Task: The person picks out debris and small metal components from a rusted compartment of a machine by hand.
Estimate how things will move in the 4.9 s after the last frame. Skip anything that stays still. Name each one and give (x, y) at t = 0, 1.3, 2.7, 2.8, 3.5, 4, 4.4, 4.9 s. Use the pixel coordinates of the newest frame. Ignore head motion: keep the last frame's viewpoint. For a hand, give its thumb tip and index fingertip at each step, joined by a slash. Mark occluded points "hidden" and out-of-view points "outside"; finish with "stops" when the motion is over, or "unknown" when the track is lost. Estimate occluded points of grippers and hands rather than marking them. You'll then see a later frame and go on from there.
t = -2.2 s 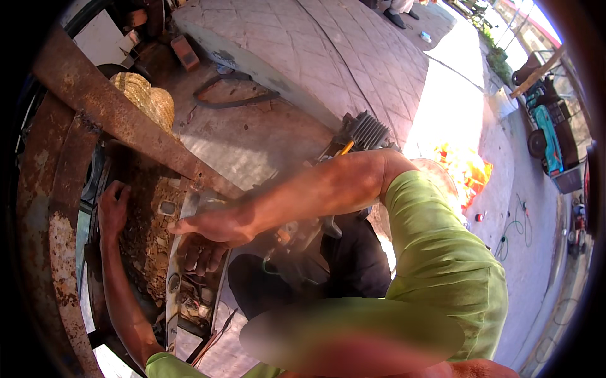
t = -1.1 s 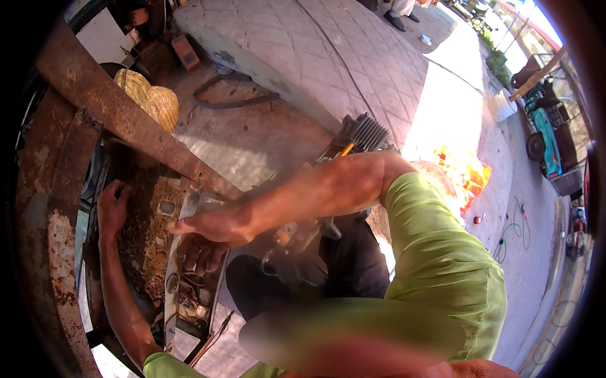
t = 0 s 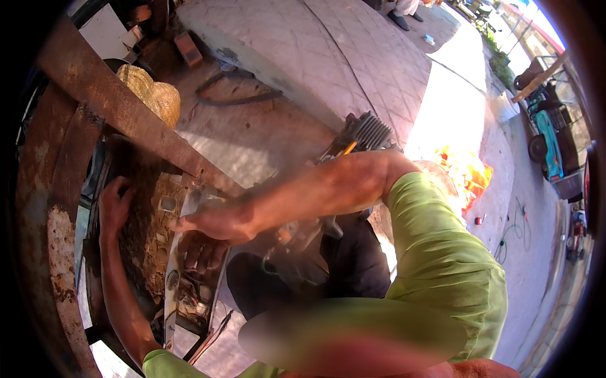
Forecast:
left hand: (130, 188)/(129, 185) (119, 190)/(116, 187) (122, 189)/(118, 187) (122, 189)/(118, 187) (120, 191)/(118, 189) (120, 190)/(117, 187) (119, 190)/(117, 186) (119, 184)/(116, 182)

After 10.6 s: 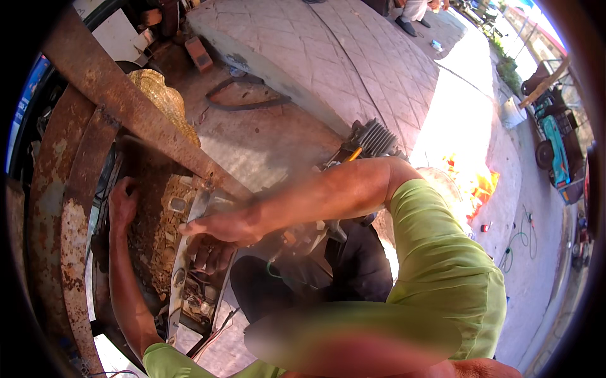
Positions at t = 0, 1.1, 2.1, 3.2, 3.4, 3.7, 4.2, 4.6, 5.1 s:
left hand: (135, 189)/(134, 184) (124, 185)/(122, 181) (121, 176)/(120, 171) (128, 175)/(124, 172) (128, 176)/(124, 174) stops
right hand: (181, 226)/(196, 257) (184, 209)/(195, 251) (186, 212)/(197, 251) (184, 212)/(194, 251) (184, 211)/(194, 251) (185, 202)/(193, 245) stops

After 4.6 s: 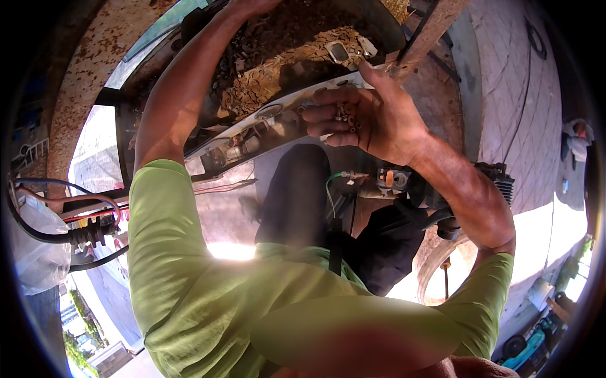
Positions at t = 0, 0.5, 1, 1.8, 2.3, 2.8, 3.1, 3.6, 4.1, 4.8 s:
handful of small rusty nuts and bolts: (346, 116) (347, 117) (346, 118) (347, 115) (347, 115) (359, 93) (373, 73) (372, 76) (368, 80) (365, 84)
small silver screw: hidden hidden hidden hidden hidden hidden (349, 18) (354, 56) (348, 62) (346, 67)
left hand: outside outside outside outside (282, 0)/(283, 1) outside (339, 14)/(346, 11) (350, 47)/(355, 46) (343, 53)/(349, 52) outside
right hand: (368, 61)/(316, 102) (367, 64)/(316, 102) (364, 63)/(314, 103) (365, 63)/(316, 101) (367, 64)/(318, 102) (391, 40)/(325, 74) (415, 31)/(344, 45) (412, 30)/(340, 49) (407, 34)/(337, 54) (400, 38)/(340, 60)

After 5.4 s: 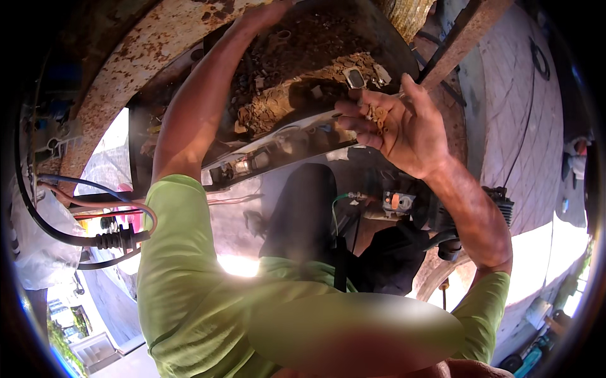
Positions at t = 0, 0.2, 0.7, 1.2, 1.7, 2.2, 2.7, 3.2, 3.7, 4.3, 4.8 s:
handful of small rusty nuts and bolts: (377, 117) (375, 120) (372, 123) (371, 124) stops
left hand: (293, 4)/(289, 3) (295, 6)/(291, 4) (301, 12)/(297, 10) (317, 26)/(318, 23) (312, 30)/(315, 25) (320, 25)/(323, 20) (320, 32)/(322, 26) (314, 28)/(318, 22) (310, 34)/(317, 29) (317, 24)/(318, 21) (323, 28)/(323, 23)
right hand: (410, 75)/(356, 96) (407, 77)/(351, 98) (402, 80)/(346, 103) (400, 80)/(345, 104) stops

